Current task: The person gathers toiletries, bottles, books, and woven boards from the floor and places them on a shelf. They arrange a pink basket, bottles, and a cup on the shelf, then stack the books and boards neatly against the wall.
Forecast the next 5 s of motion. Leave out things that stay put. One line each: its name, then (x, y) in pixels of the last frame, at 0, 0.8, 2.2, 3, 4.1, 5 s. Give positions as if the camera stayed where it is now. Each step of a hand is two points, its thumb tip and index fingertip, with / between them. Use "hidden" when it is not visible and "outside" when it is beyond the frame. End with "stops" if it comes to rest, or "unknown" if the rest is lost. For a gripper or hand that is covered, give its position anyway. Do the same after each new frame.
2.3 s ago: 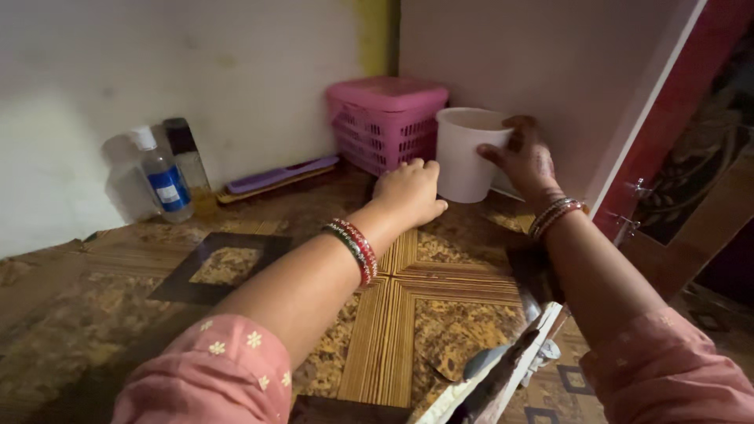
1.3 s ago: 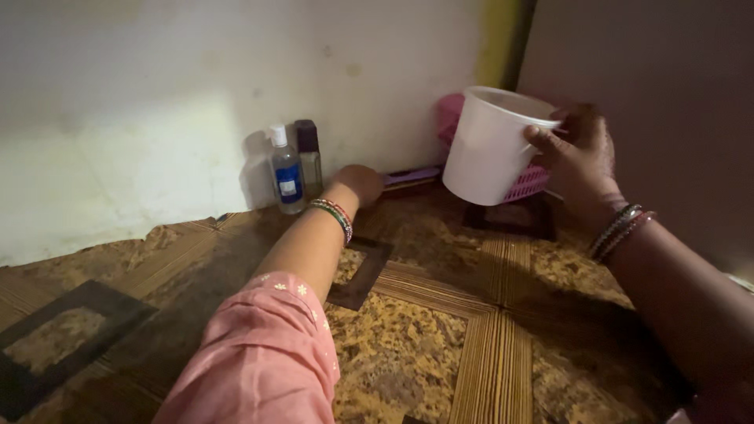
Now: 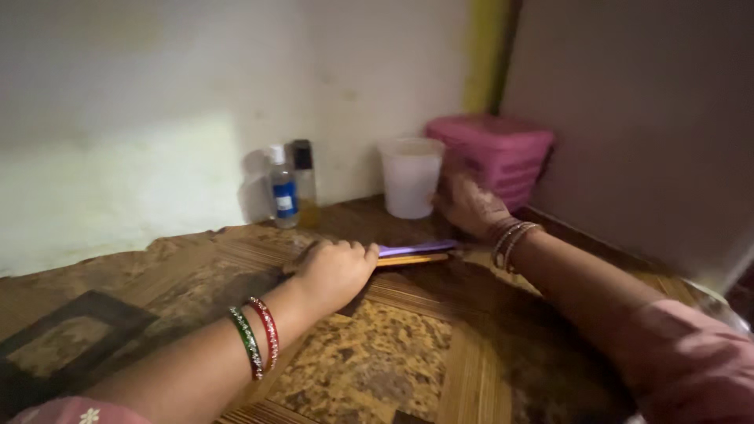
bunch of purple and orange combs: (395, 254) (592, 247) (584, 256) stops
left hand: (361, 266)/(369, 247) (478, 256)/(479, 245) outside outside outside outside
right hand: (439, 213)/(428, 188) (584, 265)/(579, 245) outside outside outside outside

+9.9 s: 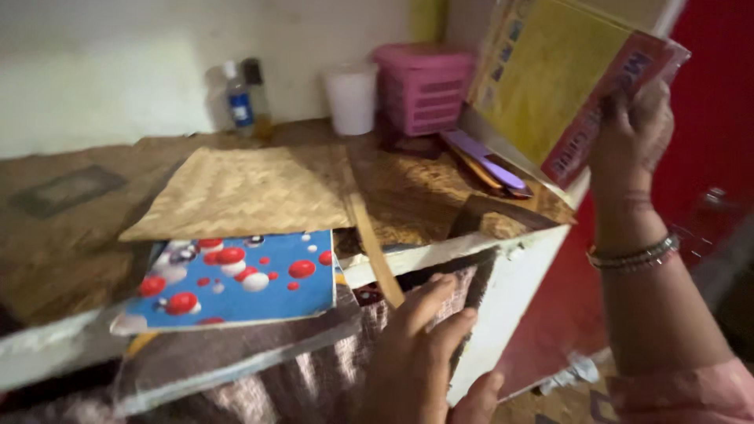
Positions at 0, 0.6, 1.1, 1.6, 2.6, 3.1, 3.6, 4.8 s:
woven hand fan: (259, 192) (246, 180) (300, 3) outside (506, 12) (497, 52) (498, 58) (482, 71)
yellow mouse glue packet: (563, 88) (404, 174) (409, 184) stops
left hand: (492, 376)/(464, 317) (301, 254)/(286, 222) (367, 220)/(360, 190) (501, 203)/(486, 183) (445, 204)/(422, 186) (436, 64)/(426, 37) (416, 72)/(420, 56) (410, 71)/(405, 76)
right hand: (615, 91)/(615, 89) (416, 207)/(395, 184) (468, 167)/(430, 122) (691, 1)/outside outside outside outside outside

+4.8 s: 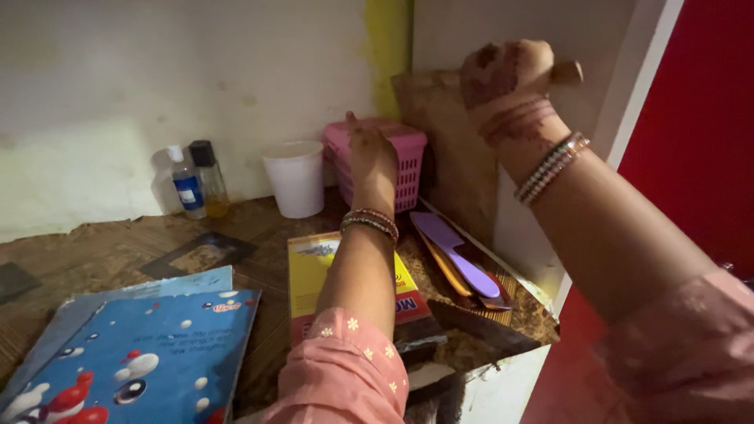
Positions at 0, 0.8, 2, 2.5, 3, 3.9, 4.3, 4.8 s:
woven hand fan: (448, 147) (445, 154) (460, 150) (422, 151) stops
blue notebook with red and white balls: (139, 363) (139, 363) (139, 363) (139, 363) (157, 383) (442, 155) (480, 135) (475, 142)
pink lidded basket: (379, 166) (376, 167) (364, 173) stops
left hand: (379, 143)/(375, 147) (369, 147)/(363, 145) (460, 87)/(428, 78) (239, 364)/(175, 341) outside (413, 338)/(353, 291) (385, 320)/(352, 284) (396, 329)/(355, 286)
right hand: (482, 61)/(488, 36) (483, 66)/(491, 47) (410, 130)/(406, 112) (257, 417)/(253, 378) outside (491, 234)/(495, 204) (515, 174)/(522, 153) (506, 215)/(529, 171)

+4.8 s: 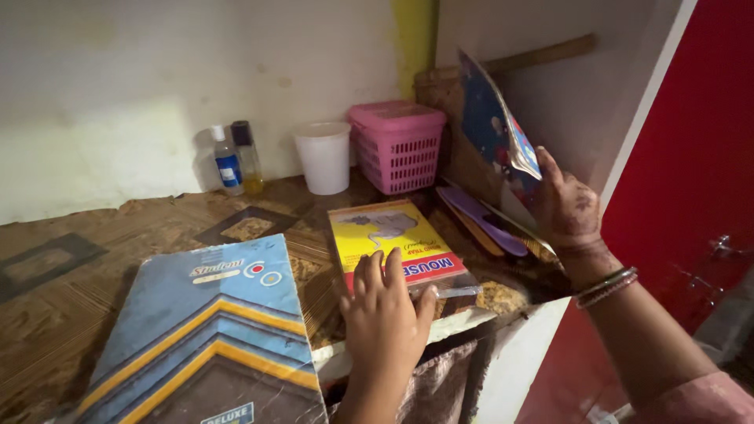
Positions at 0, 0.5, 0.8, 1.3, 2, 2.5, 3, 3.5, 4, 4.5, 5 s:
blue notebook with red and white balls: (495, 124) (490, 100) (471, 120) (453, 136) (465, 147) (465, 147) (465, 147) (465, 147) (465, 147) hidden hidden
chevron-striped notebook: (212, 342) (212, 342) (212, 342) (212, 342) (212, 342) (201, 349) (367, 201) (541, 118) (519, 110) (470, 138) (470, 144)
left hand: (430, 289)/(392, 252) (432, 296)/(393, 251) (435, 293)/(389, 255) (435, 295)/(390, 257) (444, 302)/(406, 265) outside/(171, 421) (369, 396)/(379, 338) (457, 277)/(449, 221) (429, 264)/(399, 228) (436, 277)/(407, 241) (432, 277)/(403, 246)
right hand: (521, 191)/(544, 149) (531, 137)/(539, 119) (496, 142)/(503, 134) (474, 161)/(477, 167) (433, 197)/(441, 194) (329, 401)/(332, 396) outside/(383, 298) (602, 199)/(607, 167) (552, 156)/(571, 122) (492, 165)/(511, 151) (472, 168)/(491, 175)

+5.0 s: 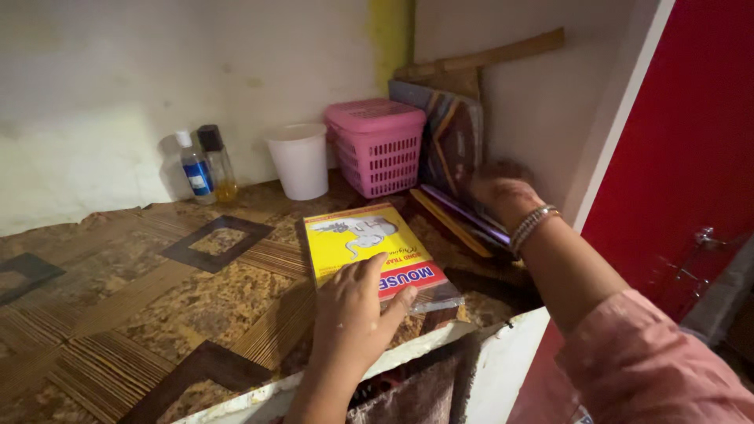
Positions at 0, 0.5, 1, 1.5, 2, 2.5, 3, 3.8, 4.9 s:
bunch of purple and orange combs: (462, 220) (462, 220) (462, 220) (462, 220) (462, 220) (462, 220) (462, 220) (445, 183) (452, 185)
yellow mouse glue packet: (375, 257) (373, 253) (373, 272) (495, 138) (459, 128) (444, 146) (435, 139) stops
left hand: (412, 289)/(381, 255) (380, 279)/(344, 255) (366, 330)/(352, 316) (365, 264)/(326, 229) (379, 280)/(340, 245) (384, 288)/(349, 254) (385, 290)/(349, 258) (388, 285)/(355, 257) (382, 283)/(348, 260)
right hand: (455, 166)/(475, 172) (416, 278)/(416, 252) (415, 352)/(403, 296) (543, 142)/(554, 158) (492, 135)/(503, 127) (467, 149)/(472, 147) (451, 182)/(456, 182) (455, 179)/(461, 178) (476, 182)/(473, 180)

